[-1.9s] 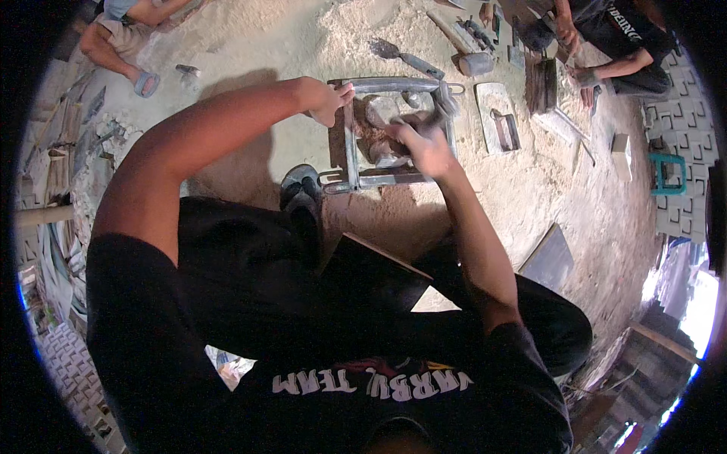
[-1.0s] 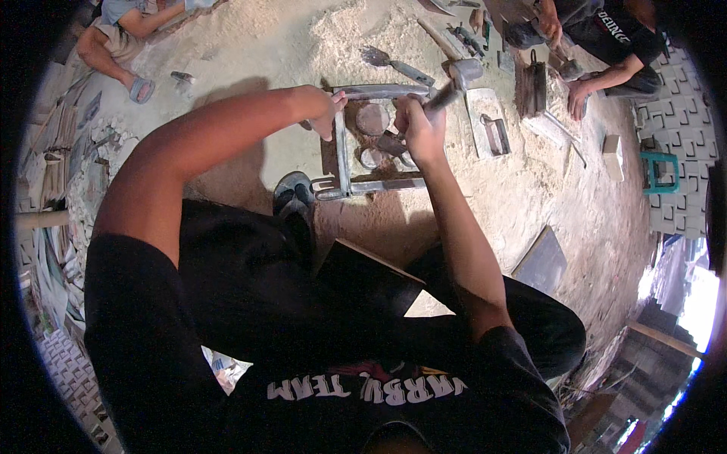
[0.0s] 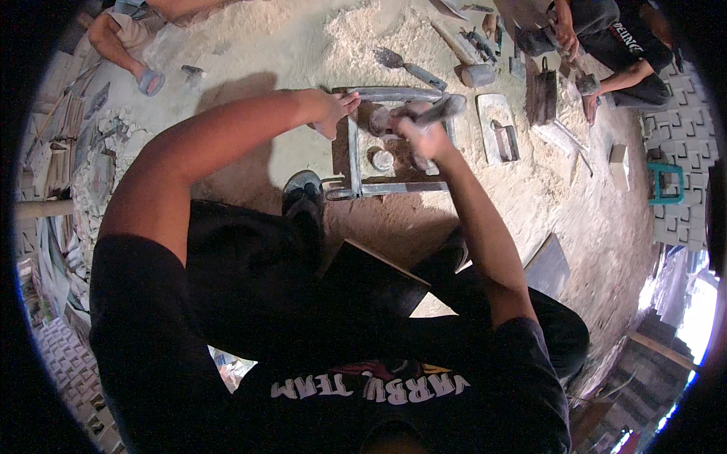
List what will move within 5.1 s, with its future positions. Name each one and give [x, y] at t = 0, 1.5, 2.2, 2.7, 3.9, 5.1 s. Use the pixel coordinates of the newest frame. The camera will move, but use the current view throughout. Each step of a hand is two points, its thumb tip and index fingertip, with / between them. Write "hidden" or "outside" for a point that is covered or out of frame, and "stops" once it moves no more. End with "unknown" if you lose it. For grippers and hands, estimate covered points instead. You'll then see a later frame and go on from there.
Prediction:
metal sand rammer: [418, 121] [439, 145] [448, 144] [436, 150] [381, 155] [400, 138]
left hand: [326, 136]/[357, 97] [334, 137]/[356, 97] [333, 137]/[354, 100] [334, 136]/[355, 98] [333, 134]/[355, 97] [339, 118]/[358, 106]
right hand: [396, 113]/[390, 120] [426, 123]/[420, 143] [440, 121]/[432, 122] [422, 138]/[417, 148] [355, 165]/[358, 167] [381, 125]/[375, 145]

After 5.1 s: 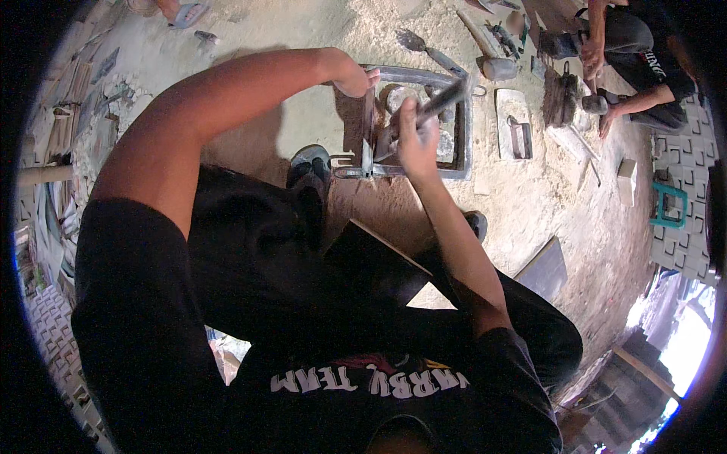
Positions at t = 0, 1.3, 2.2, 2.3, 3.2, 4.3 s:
metal sand rammer: [416, 120] [423, 84] [440, 59] [445, 60] [480, 63] [488, 69]
left hand: [352, 95]/[372, 85] [363, 79]/[368, 71] [358, 87]/[366, 80] [355, 87]/[372, 74] [379, 114]/[385, 69] [371, 112]/[387, 68]
right hand: [398, 105]/[389, 125] [425, 47]/[414, 74] [458, 26]/[447, 41] [454, 28]/[448, 47] [489, 31]/[480, 43] [489, 42]/[482, 58]

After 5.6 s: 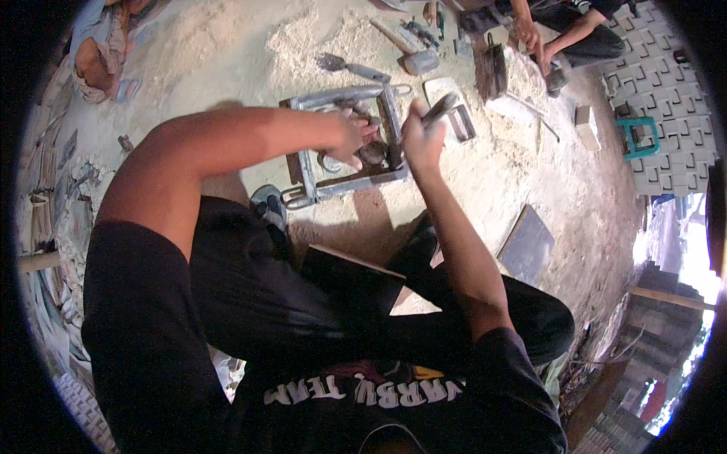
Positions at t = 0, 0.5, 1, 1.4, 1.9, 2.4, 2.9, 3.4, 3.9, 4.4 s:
metal sand rammer: [420, 125] [404, 106] [407, 80] [398, 68] [398, 74] [398, 81] [395, 76] [404, 67] stops
left hand: [358, 167]/[370, 136] [334, 151]/[347, 121] [320, 145]/[337, 109] [312, 145]/[333, 108] unknown
right hand: [412, 105]/[409, 129] [392, 85]/[395, 103] [400, 59]/[398, 79] [390, 48]/[391, 66] [393, 53]/[388, 72] [390, 59]/[391, 74] [387, 53]/[383, 69] [400, 41]/[396, 58] [391, 37]/[391, 45] [405, 30]/[401, 44]

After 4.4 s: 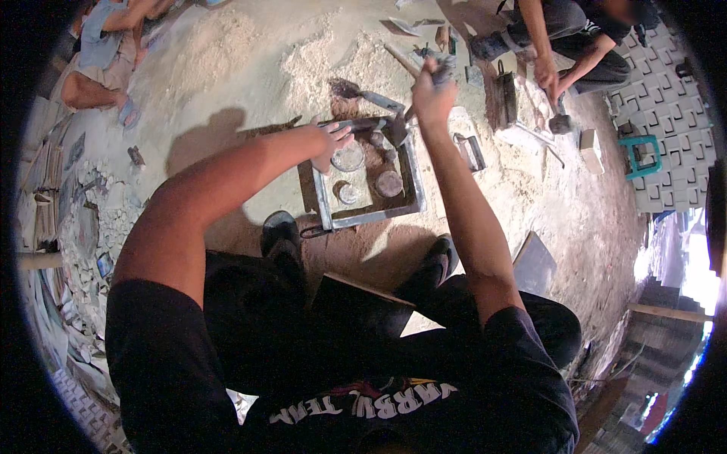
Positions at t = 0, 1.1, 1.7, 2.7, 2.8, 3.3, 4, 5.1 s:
metal sand rammer: [423, 98] [422, 100] [426, 104] [439, 122] [432, 138] [431, 144] [450, 160] [444, 176]
right hand: [427, 65]/[422, 78] [435, 56]/[427, 71] [429, 62]/[424, 78] [451, 74]/[438, 96] [443, 96]/[438, 106] [445, 97]/[439, 115] [452, 125]/[444, 152] [444, 145]/[439, 159]

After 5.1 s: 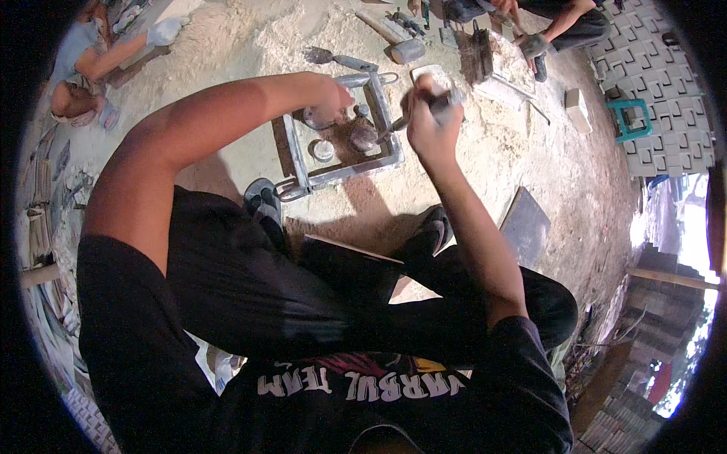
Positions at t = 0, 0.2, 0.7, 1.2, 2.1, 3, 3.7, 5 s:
metal sand rammer: [418, 116] [426, 115] [410, 130] [417, 136] [405, 137] [361, 138] [399, 144] [427, 134]
left hand: [337, 122]/[347, 106] [334, 123]/[346, 102] [340, 135]/[348, 118] [338, 130]/[354, 108] [335, 136]/[348, 115] [315, 131]/[338, 114] [340, 120]/[363, 105] [324, 115]/[343, 91]
right hand: [416, 85]/[412, 100] [434, 84]/[425, 107] [412, 100]/[407, 122] [405, 116]/[403, 123] [401, 113]/[399, 126] [349, 121]/[354, 136] [406, 116]/[402, 131] [423, 108]/[413, 121]

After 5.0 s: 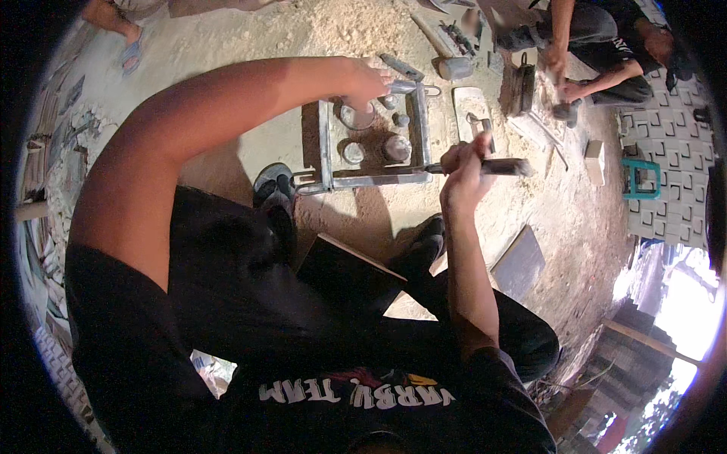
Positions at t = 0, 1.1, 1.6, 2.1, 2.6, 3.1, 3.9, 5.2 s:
metal sand rammer: [466, 167] [381, 157] [378, 158] [396, 162] [410, 151] [433, 116] [417, 76] [445, 108]
left hand: [360, 115]/[384, 94] [337, 115]/[363, 92] [333, 123]/[356, 100] [347, 115]/[370, 92] unknown
right hand: [469, 141]/[456, 150] [362, 133]/[362, 147] [359, 142]/[355, 144] [390, 133]/[386, 147] [393, 136]/[392, 140] [426, 93]/[424, 116] [404, 67]/[397, 74] [458, 91]/[456, 111]

